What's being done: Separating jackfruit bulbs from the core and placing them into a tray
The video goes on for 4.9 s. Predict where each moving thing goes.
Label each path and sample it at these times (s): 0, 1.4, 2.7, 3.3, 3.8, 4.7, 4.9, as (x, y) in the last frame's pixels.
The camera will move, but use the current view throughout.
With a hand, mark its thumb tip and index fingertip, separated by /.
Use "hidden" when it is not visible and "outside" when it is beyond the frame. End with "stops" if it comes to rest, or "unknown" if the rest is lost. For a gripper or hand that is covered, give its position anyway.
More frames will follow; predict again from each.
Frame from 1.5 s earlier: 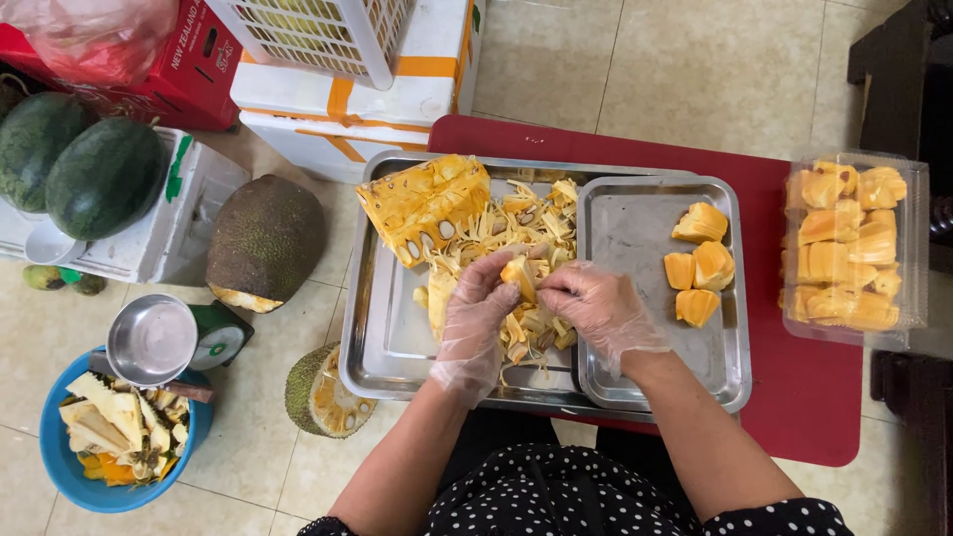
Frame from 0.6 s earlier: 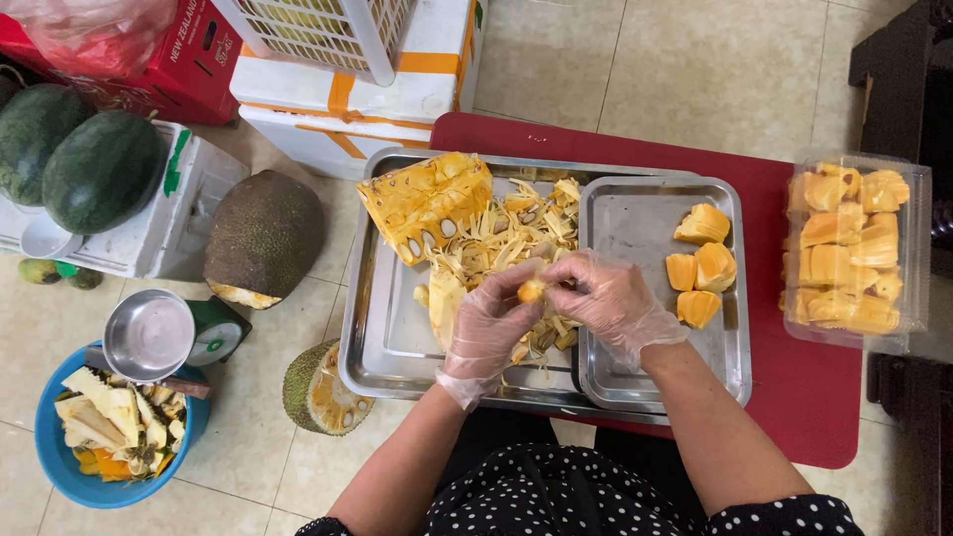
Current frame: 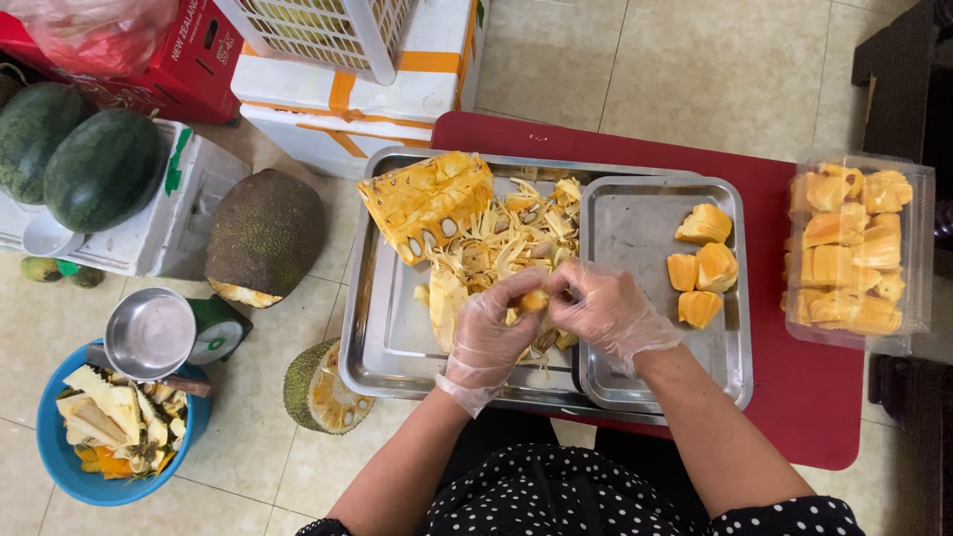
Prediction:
small yellow jackfruit bulb: (533, 299) (536, 302) (504, 265) (518, 271) (636, 267) (662, 241) (662, 241)
left hand: (543, 302)/(545, 275) (548, 319)/(527, 252) (487, 266)/(474, 233) (506, 272)/(508, 238) (477, 249)/(491, 229) (454, 284)/(415, 263) (476, 288)/(408, 256)
right hand: (547, 301)/(554, 298) (557, 305)/(551, 295) (542, 322)/(537, 259) (510, 296)/(534, 276) (616, 294)/(631, 266) (564, 268)/(566, 253) (531, 283)/(536, 272)

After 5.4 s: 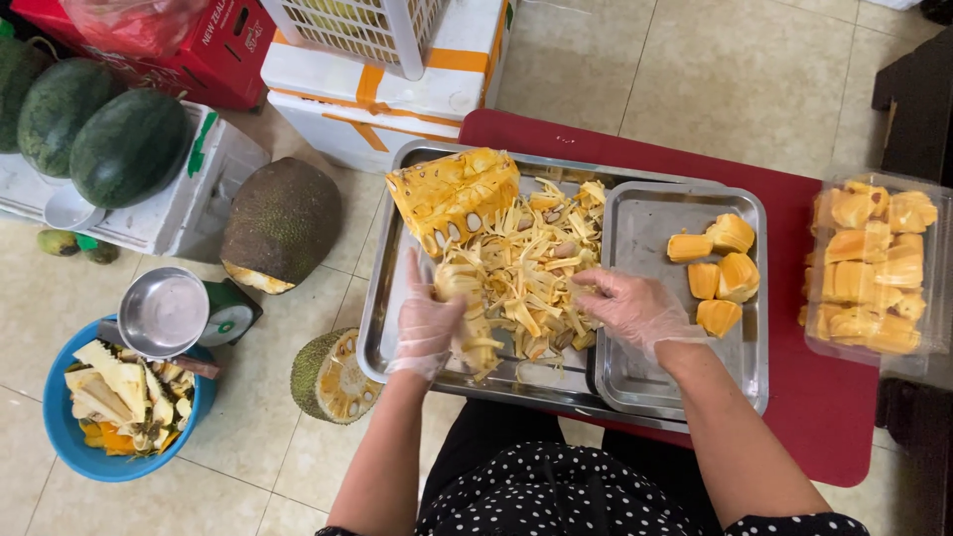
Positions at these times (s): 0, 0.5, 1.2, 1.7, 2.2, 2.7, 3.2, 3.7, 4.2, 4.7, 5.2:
fibrous jackfruit chunk: (466, 310) (481, 302) (528, 330) (512, 333) (520, 320) (534, 313) (572, 294) (568, 278) (639, 279) (614, 298) (571, 278)
left hand: (468, 299)/(409, 246) (465, 258)/(500, 246) (528, 297)/(546, 290) (529, 348)/(527, 285) (535, 320)/(515, 242) (561, 356)/(540, 239) (566, 348)/(568, 224) (549, 289)/(500, 222) (602, 240)/(618, 256) (579, 289)/(546, 219) (520, 265)/(496, 238)
right hand: (575, 297)/(575, 277) (552, 279)/(562, 220) (563, 269)/(548, 257) (582, 249)/(585, 229) (534, 300)/(529, 248) (549, 310)/(541, 274) (582, 260)/(568, 254) (590, 257)/(587, 228) (582, 280)/(603, 209) (612, 263)/(596, 247) (601, 237)/(600, 228)

